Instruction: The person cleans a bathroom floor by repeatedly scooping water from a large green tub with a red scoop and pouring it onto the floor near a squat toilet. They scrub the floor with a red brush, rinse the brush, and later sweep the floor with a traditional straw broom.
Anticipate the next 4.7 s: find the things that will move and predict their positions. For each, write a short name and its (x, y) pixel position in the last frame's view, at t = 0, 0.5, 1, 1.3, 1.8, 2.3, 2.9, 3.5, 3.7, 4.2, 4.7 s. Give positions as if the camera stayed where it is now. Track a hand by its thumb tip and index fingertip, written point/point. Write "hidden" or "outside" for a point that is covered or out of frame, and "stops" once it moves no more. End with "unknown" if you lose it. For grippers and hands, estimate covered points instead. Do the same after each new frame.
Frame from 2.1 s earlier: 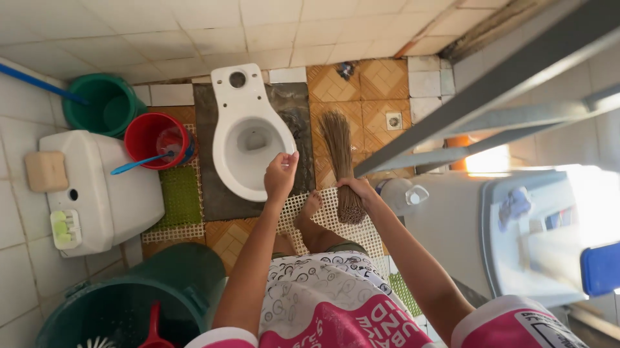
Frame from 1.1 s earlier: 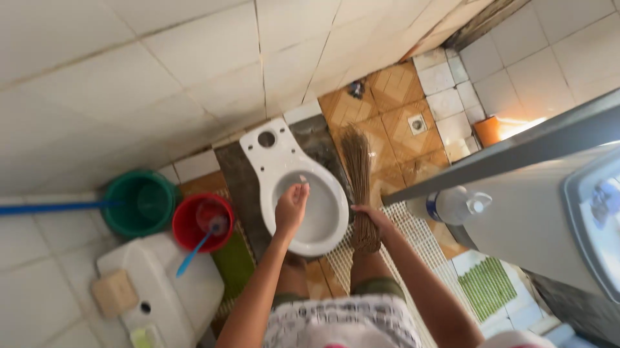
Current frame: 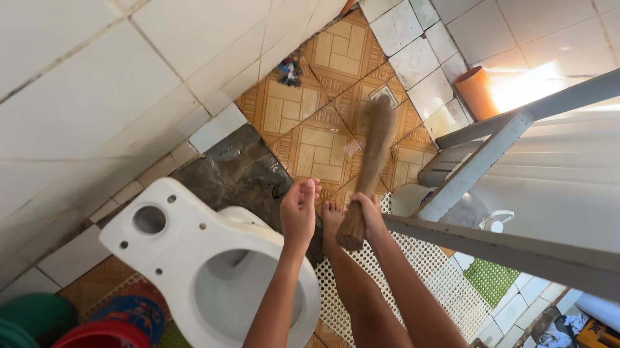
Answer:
straw broom: (370, 172) (351, 182) (361, 169) (381, 165) (394, 166) (387, 165) (381, 164) (375, 163) (394, 162) (369, 164) (350, 176)
left hand: (308, 182)/(318, 183) (317, 175)/(327, 177) (305, 169)/(315, 171) (310, 163)/(321, 166) (317, 160)/(328, 163) (319, 159)/(328, 160) (322, 160)/(331, 161) (322, 166)/(332, 167) (321, 168)/(332, 168) (323, 170)/(334, 170) (318, 168)/(330, 170)
right hand: (347, 197)/(354, 195) (333, 209)/(352, 207) (340, 189)/(344, 191) (353, 196)/(380, 188) (360, 193)/(386, 186) (352, 192)/(372, 182) (358, 186)/(373, 180) (352, 191)/(368, 180) (362, 202)/(386, 186) (353, 215)/(372, 189) (338, 200)/(348, 196)

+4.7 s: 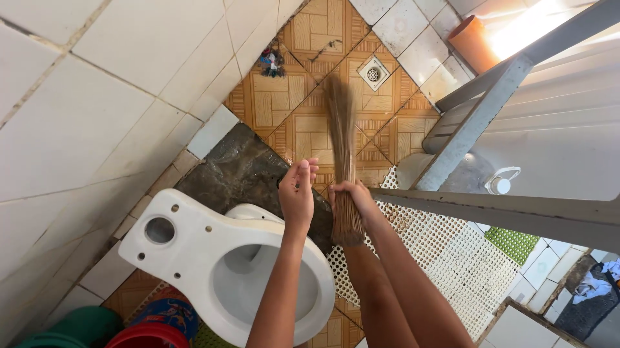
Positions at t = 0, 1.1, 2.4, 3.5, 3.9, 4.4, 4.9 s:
straw broom: (344, 160) (407, 132) (408, 115) (359, 84) (395, 55) (342, 106) (336, 130)
left hand: (304, 160)/(316, 159) (304, 145)/(317, 144) (312, 125)/(323, 125) (310, 96)/(321, 97) (311, 93)/(321, 93) (298, 102)/(309, 101) (270, 153)/(283, 147)
right hand: (334, 186)/(346, 179) (387, 153)/(379, 156) (379, 128)/(386, 139) (350, 124)/(355, 124) (371, 81)/(380, 88) (344, 155)/(358, 149) (337, 169)/(347, 165)

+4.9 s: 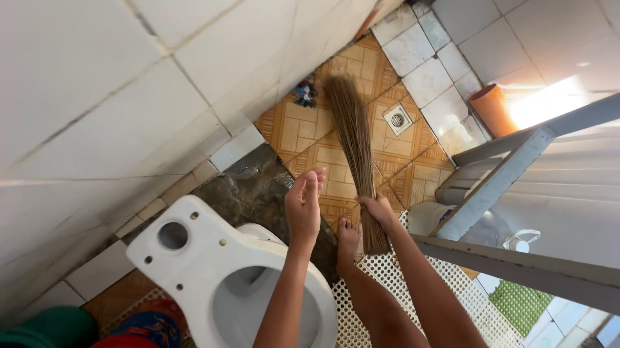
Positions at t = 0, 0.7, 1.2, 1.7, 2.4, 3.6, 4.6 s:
straw broom: (361, 164) (361, 186) (371, 197) (375, 197) (385, 225) (219, 140) (198, 157)
left hand: (312, 174)/(323, 171) (275, 208)/(290, 200) (276, 215)/(292, 206) (252, 246)/(277, 232) (220, 309)/(257, 276) (136, 338)/(183, 296) outside/(162, 306)
right hand: (357, 202)/(366, 199) (345, 218)/(357, 219) (356, 242)/(370, 235) (365, 236)/(374, 239) (369, 258)/(383, 253) (234, 106)/(219, 133) (209, 120)/(223, 138)

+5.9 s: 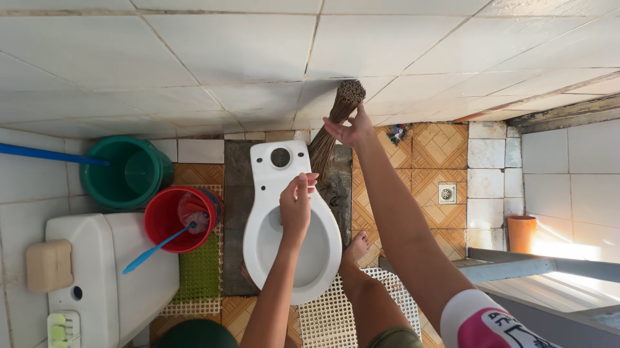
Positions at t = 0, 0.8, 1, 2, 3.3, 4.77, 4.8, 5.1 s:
straw broom: (334, 124) (322, 141) stops
left hand: (301, 173)/(316, 175) (219, 233)/(234, 223) (173, 269)/(197, 259) outside outside outside outside outside
right hand: (363, 101)/(351, 120) (319, 217)/(322, 223) (299, 251)/(301, 257) outside outside outside outside outside

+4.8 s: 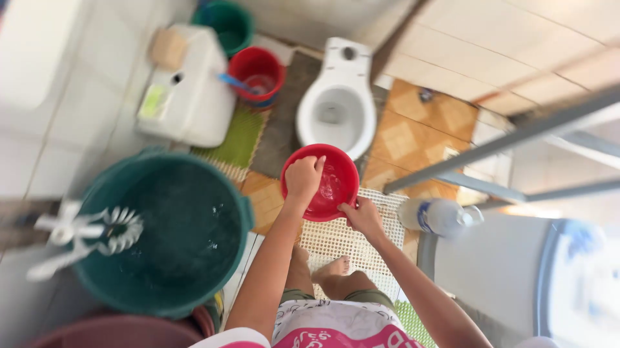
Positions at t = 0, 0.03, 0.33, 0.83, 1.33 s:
red water scoop: (322, 182) (333, 181) (425, 201) (465, 265) (437, 247)
left hand: (327, 157)/(317, 174) (337, 157)/(327, 174) (405, 170)/(400, 177) (448, 240)/(447, 235) (458, 227)/(452, 227)
right hand: (340, 207)/(344, 212) (348, 208)/(352, 213) (409, 229)/(407, 235) (436, 283)/(430, 291) (430, 256)/(426, 255)

